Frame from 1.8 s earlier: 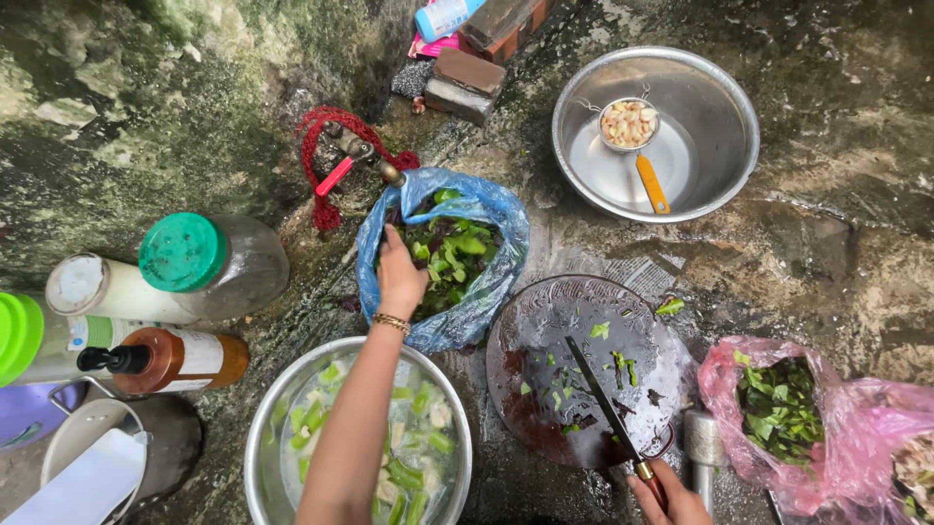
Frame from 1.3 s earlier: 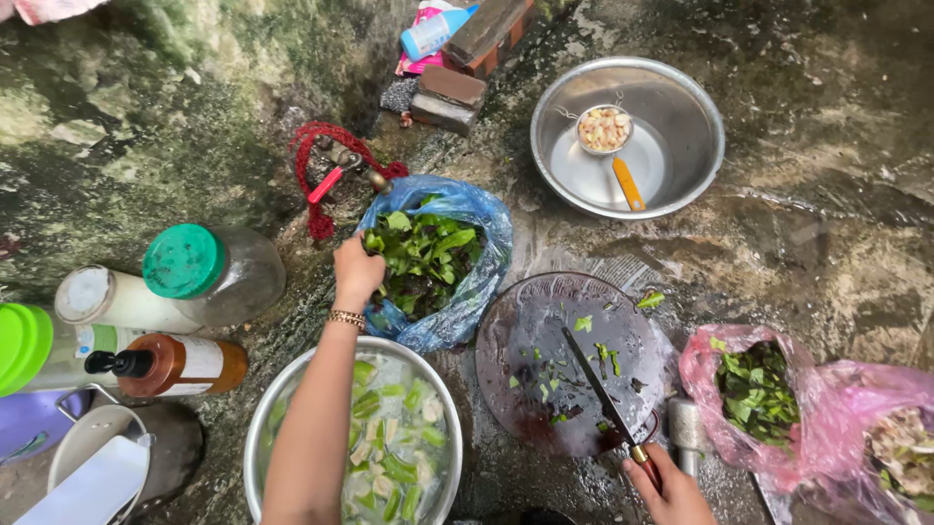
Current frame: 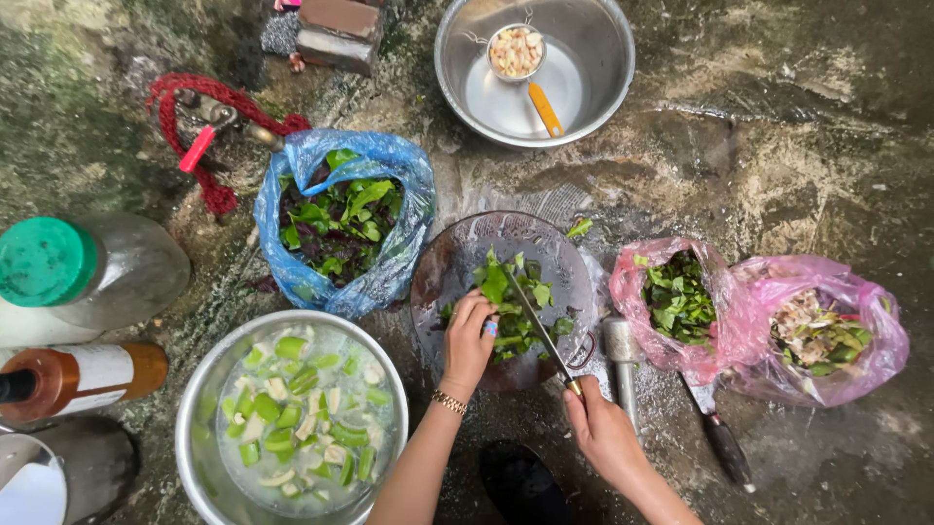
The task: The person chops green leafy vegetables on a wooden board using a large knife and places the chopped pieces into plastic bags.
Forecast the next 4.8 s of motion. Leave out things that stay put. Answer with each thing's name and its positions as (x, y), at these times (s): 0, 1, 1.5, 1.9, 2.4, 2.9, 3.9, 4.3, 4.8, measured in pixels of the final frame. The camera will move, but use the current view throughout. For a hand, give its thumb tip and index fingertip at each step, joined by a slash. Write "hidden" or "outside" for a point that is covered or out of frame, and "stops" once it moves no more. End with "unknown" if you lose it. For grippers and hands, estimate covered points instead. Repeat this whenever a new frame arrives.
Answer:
large knife with red-brown wooden handle: (546, 338) (537, 346) (547, 320) (575, 326) (525, 335) (531, 325) (529, 337) (538, 357) (531, 354)
bunch of green leaves: (511, 306) (514, 299) (519, 312) (515, 317) (499, 328) (505, 316) (501, 307) (509, 308) (509, 310)
left hand: (493, 321)/(492, 310) (473, 302)/(478, 273) (494, 328)/(492, 299) (497, 329)/(498, 298) (481, 338)/(481, 307) (493, 334)/(490, 301) (500, 331)/(505, 318) (492, 330)/(499, 316) (492, 328)/(497, 314)
right hand: (568, 397)/(580, 394) (547, 374)/(558, 369) (563, 361)/(578, 365) (584, 382)/(592, 383) (521, 386)/(533, 385) (545, 377)/(547, 380) (548, 380)/(563, 374) (558, 400)/(575, 395) (547, 391)/(563, 385)

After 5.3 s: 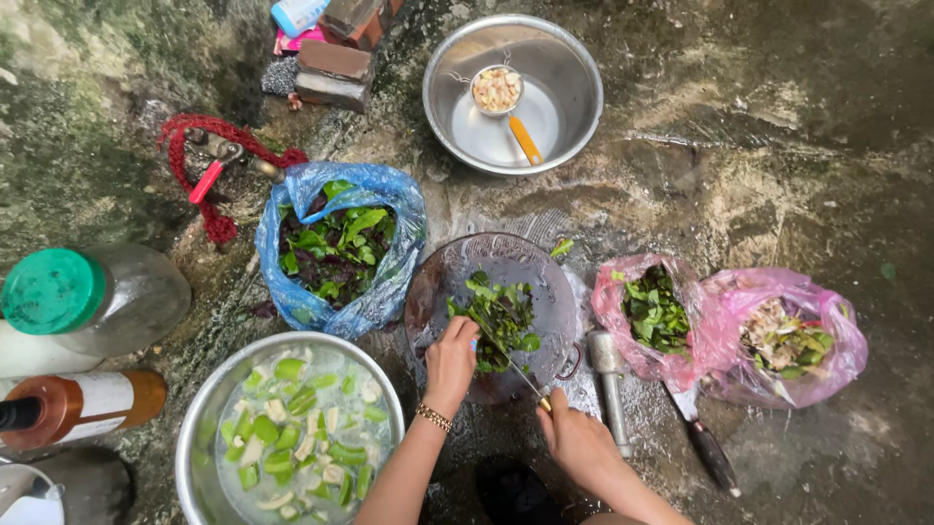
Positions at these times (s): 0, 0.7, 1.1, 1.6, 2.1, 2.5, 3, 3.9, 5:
large knife with red-brown wooden handle: (521, 373) (503, 350) (514, 333) (516, 347) (503, 345) (514, 364) (512, 364) (492, 361) (600, 336)
bunch of green leaves: (496, 316) (497, 312) (491, 305) (500, 308) (500, 309) (498, 313) (502, 309) (502, 306) (500, 298)
left hand: (472, 337)/(475, 327) (464, 345)/(473, 328) (494, 347)/(471, 318) (451, 319)/(450, 300) (457, 333)/(462, 318) (460, 337)/(464, 324) (456, 339)/(463, 324) (448, 337)/(452, 327) (546, 331)/(549, 333)
right hand: (541, 410)/(558, 402) (522, 384)/(540, 379) (535, 377)/(547, 368) (533, 384)/(547, 377) (517, 368)/(535, 364) (535, 392)/(550, 385) (530, 393)/(547, 391) (510, 389)/(527, 379) (612, 385)/(619, 392)

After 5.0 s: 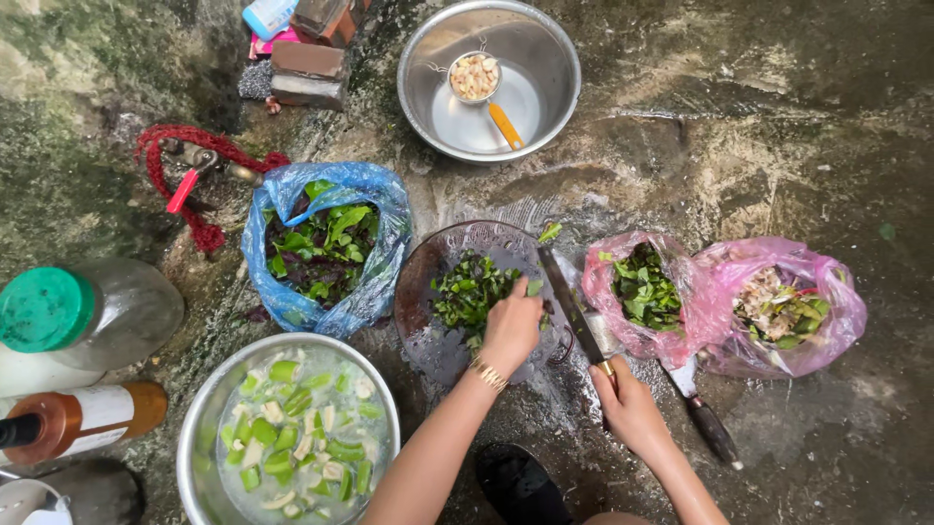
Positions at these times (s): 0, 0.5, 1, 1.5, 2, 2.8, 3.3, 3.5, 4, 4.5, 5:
large knife with red-brown wooden handle: (579, 324) (539, 345) (492, 374) (491, 364) (489, 380) (542, 327) (502, 357) (496, 355) (521, 303) (504, 311) (504, 311)
bunch of green leaves: (479, 295) (482, 305) (473, 310) (473, 313) (474, 313) (486, 299) (460, 291) (449, 292) (458, 308) (562, 301) (662, 271)
left hand: (527, 323)/(530, 325) (450, 327)/(440, 323) (430, 353)/(421, 345) (424, 362)/(430, 343) (425, 359)/(423, 346) (495, 290)/(466, 254) (475, 291)/(462, 277) (458, 292)/(450, 279) (424, 297)/(427, 284) (539, 273)/(559, 269) (703, 259)/(697, 242)
right hand: (593, 372)/(602, 378) (557, 390)/(567, 397) (508, 407)/(525, 394) (512, 407)/(528, 397) (505, 412)/(522, 401) (547, 377)/(561, 376) (502, 391)/(512, 396) (500, 393)/(509, 394) (529, 351)/(548, 344) (682, 323)/(688, 310) (730, 321)/(758, 268)

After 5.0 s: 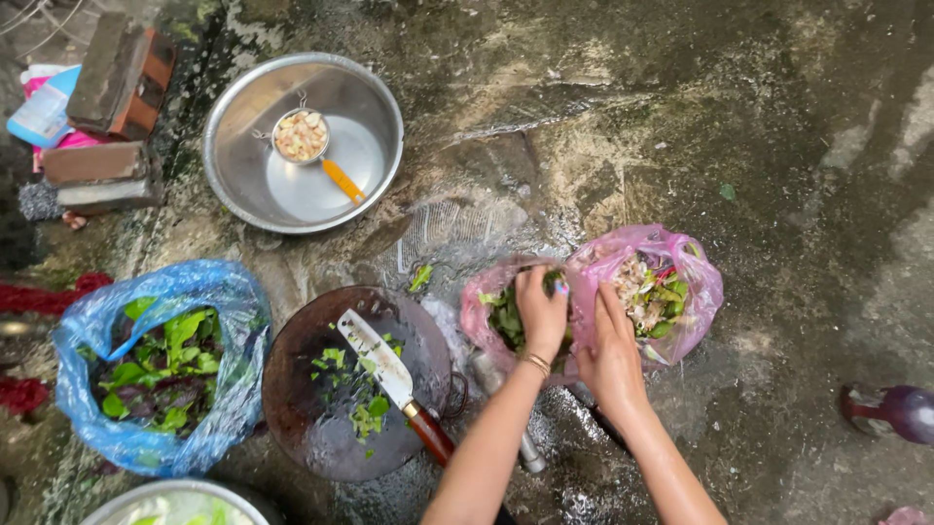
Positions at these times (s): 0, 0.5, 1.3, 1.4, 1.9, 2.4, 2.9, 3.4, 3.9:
left hand: (561, 282)/(553, 267) (561, 336)/(572, 299) (349, 408)/(352, 396) (290, 410)/(283, 396) (181, 445)/(95, 384) (124, 412)/(113, 403) (92, 409)/(102, 405) (55, 399)/(51, 399) (162, 420)/(164, 390)
right hand: (590, 348)/(598, 291) (593, 347)/(602, 298) (421, 437)/(413, 416) (414, 442)/(408, 420) (418, 457)/(408, 427) (428, 446)/(422, 418) (442, 451)/(432, 409) stops

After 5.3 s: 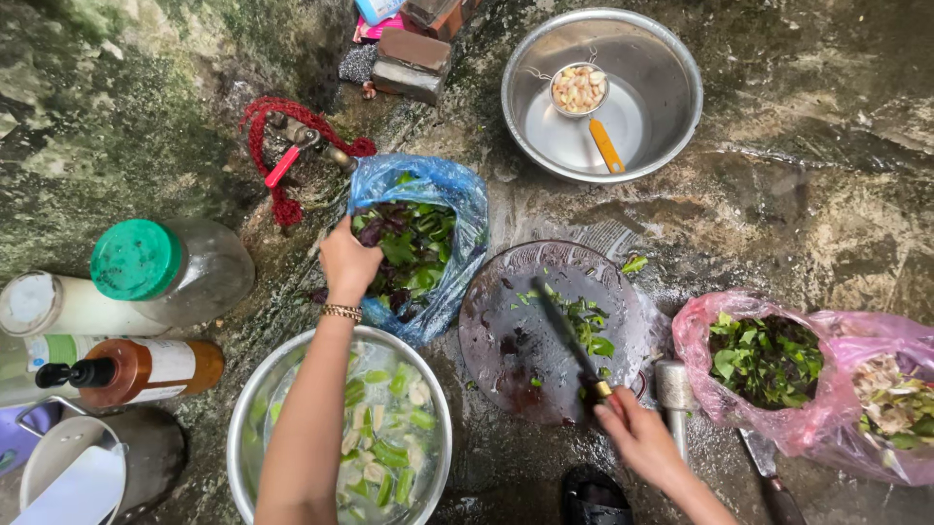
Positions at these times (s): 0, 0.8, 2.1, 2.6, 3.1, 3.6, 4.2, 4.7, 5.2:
large knife with red-brown wooden handle: (576, 347) (611, 356) (599, 373) (615, 369) (614, 368) (599, 373) (581, 361) (580, 353) (598, 340)
bunch of green and purple leaves: (394, 248) (521, 309) (564, 325) (558, 320) (565, 325) (574, 323) (570, 321) (572, 317) (573, 327)
left hand: (380, 244)/(360, 225) (493, 318)/(502, 302) (574, 355)/(547, 326) (534, 337)/(535, 316) (530, 314)/(533, 296) (540, 342)/(546, 334) (545, 347)/(550, 328) (528, 333)/(540, 314) (537, 345)/(539, 319)
right hand: (600, 413)/(608, 414) (628, 417)/(628, 420) (620, 440)/(637, 436) (637, 437)/(651, 431) (635, 431)/(649, 427) (624, 433)/(641, 426) (602, 417)/(619, 408) (594, 401)/(612, 396) (627, 391)/(643, 392)

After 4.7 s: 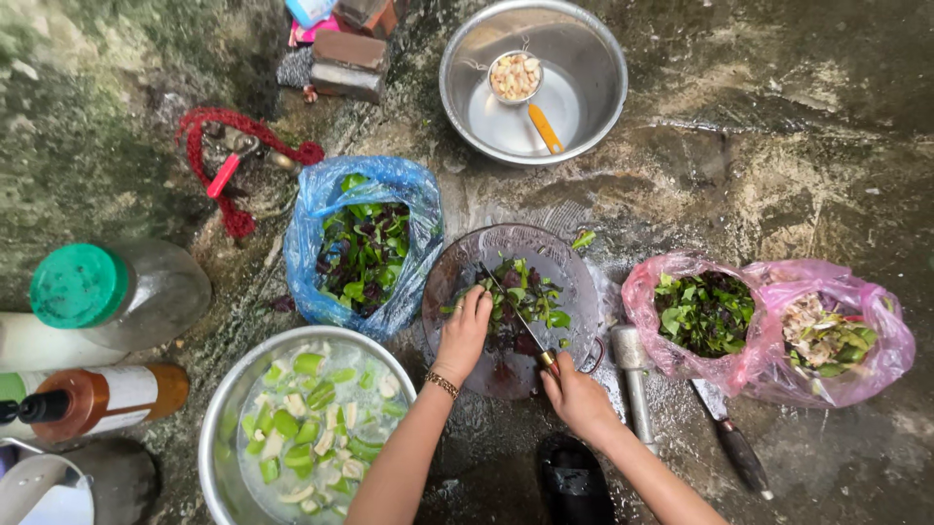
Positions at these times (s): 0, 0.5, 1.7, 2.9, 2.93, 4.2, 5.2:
large knife with red-brown wooden handle: (527, 330) (542, 315) (534, 323) (526, 333) (526, 330) (533, 343) (524, 341)
left hand: (476, 316)/(484, 297) (481, 326)/(479, 299) (505, 313)/(503, 301) (490, 320)/(490, 307) (490, 320)/(488, 308) (476, 319)/(465, 314) (467, 331)/(468, 320)
right hand: (543, 374)/(560, 366) (572, 359)/(587, 359) (553, 367)/(566, 357) (548, 368)/(562, 356) (549, 367)/(562, 355) (559, 391)/(575, 382) (551, 382)/(564, 370)

